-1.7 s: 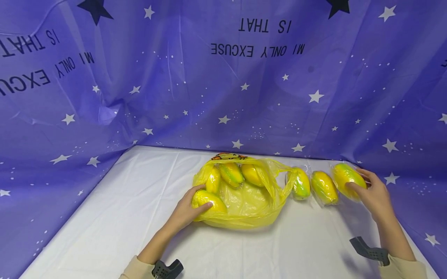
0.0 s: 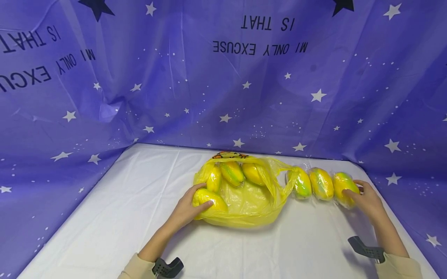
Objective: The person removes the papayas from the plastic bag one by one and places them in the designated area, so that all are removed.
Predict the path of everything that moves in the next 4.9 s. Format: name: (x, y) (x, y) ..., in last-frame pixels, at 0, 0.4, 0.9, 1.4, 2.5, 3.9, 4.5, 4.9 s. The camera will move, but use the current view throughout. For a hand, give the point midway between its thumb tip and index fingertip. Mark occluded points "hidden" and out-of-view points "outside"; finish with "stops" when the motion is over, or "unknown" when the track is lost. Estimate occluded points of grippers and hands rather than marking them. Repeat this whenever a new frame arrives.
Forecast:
right hand: (352, 185) (352, 186) (354, 184) (353, 177) (285, 171) (224, 193) (214, 200) (212, 201)

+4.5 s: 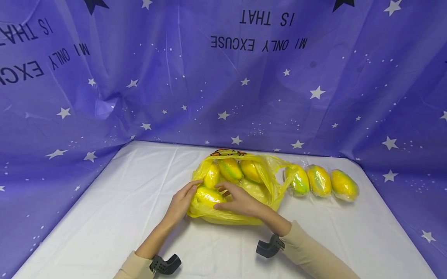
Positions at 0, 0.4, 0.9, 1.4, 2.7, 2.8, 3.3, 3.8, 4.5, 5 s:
plastic-wrapped yellow papaya: (210, 198) (211, 198) (212, 198) (218, 199) (249, 186) (251, 186) (269, 188) (280, 190) (301, 190) (303, 195)
right hand: (212, 198) (210, 199) (211, 199) (219, 199) (251, 186) (254, 185) (273, 186) (285, 189) (306, 189) (310, 193)

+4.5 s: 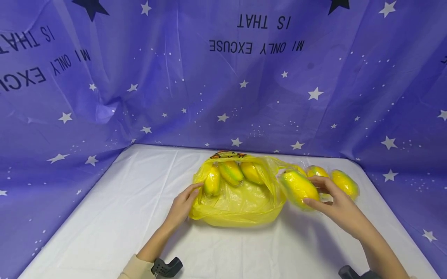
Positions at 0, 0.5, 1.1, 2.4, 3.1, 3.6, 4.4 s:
plastic-wrapped yellow papaya: (300, 191) (303, 196) (309, 204) (304, 214) (304, 213) stops
right hand: (305, 189) (310, 194) (316, 202) (307, 211) (307, 208) (307, 207) (301, 191)

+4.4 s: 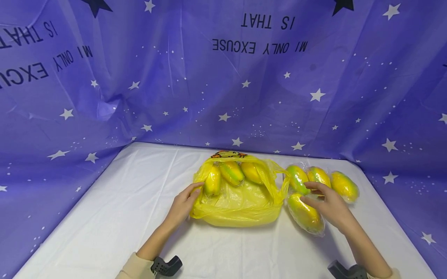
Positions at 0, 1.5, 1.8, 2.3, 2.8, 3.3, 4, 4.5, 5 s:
right hand: (302, 191) (244, 178) (238, 175) (233, 169) (231, 168) (229, 170) (228, 173) (230, 172) (233, 172)

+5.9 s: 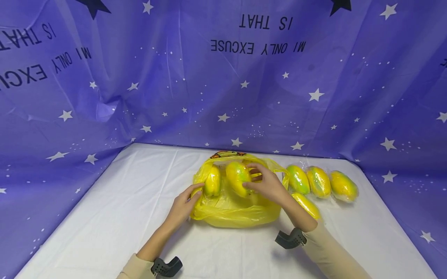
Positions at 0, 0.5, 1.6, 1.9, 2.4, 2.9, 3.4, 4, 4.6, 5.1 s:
plastic-wrapped yellow papaya: (239, 179) (247, 180) (273, 174) (282, 172) (299, 173) (318, 178) (325, 191) (329, 201) stops
right hand: (243, 176) (252, 177) (281, 171) (291, 169) (311, 171) (329, 176) (335, 188) (337, 198) (336, 199) (334, 201)

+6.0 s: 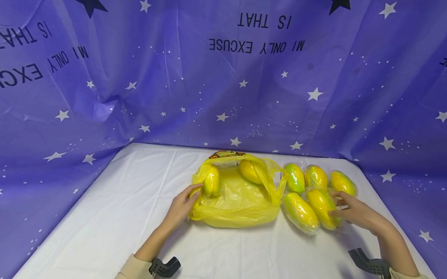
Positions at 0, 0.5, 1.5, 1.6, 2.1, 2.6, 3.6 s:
right hand: (330, 204) (332, 199) (314, 178) (309, 177) (282, 172) (258, 173) (222, 177)

